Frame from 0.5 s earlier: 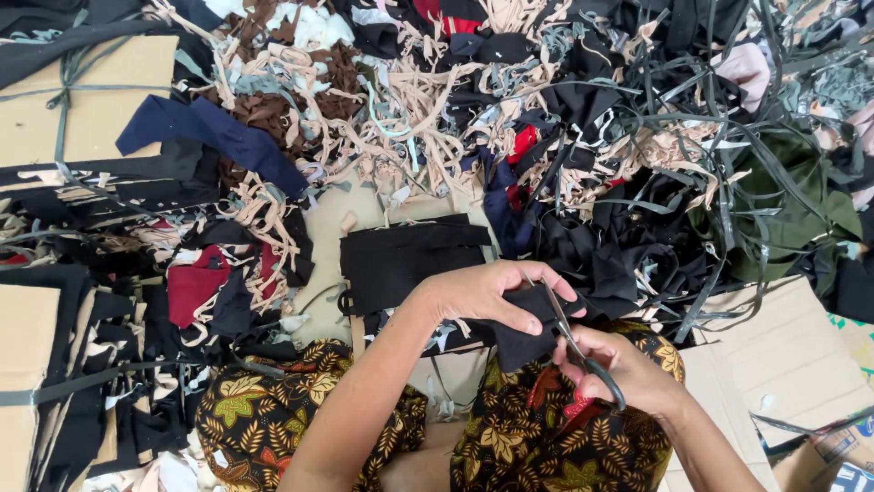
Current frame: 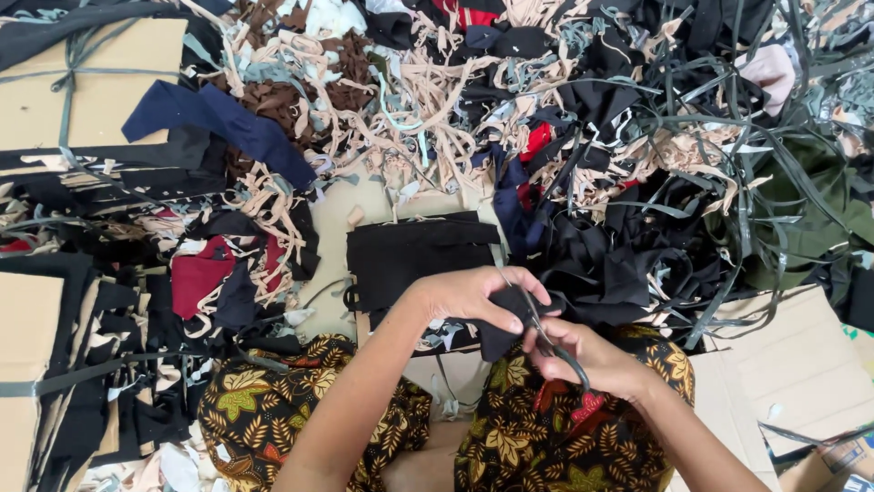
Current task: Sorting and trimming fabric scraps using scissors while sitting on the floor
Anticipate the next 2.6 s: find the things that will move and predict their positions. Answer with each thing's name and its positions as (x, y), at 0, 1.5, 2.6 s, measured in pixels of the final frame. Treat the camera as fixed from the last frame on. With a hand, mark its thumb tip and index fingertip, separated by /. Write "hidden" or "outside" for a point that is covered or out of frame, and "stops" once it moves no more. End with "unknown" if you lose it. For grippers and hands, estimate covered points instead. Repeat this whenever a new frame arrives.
black-handled scissors: (552, 344) (523, 308) (532, 381)
long black fabric scrap: (507, 320) (667, 257) (667, 257)
small black fabric scrap: hidden (464, 265) (481, 282)
left hand: (520, 334)/(541, 299) (464, 235)/(465, 208) (493, 285)/(498, 270)
right hand: (536, 367)/(521, 350) (495, 314)/(519, 274) (527, 396)/(506, 392)

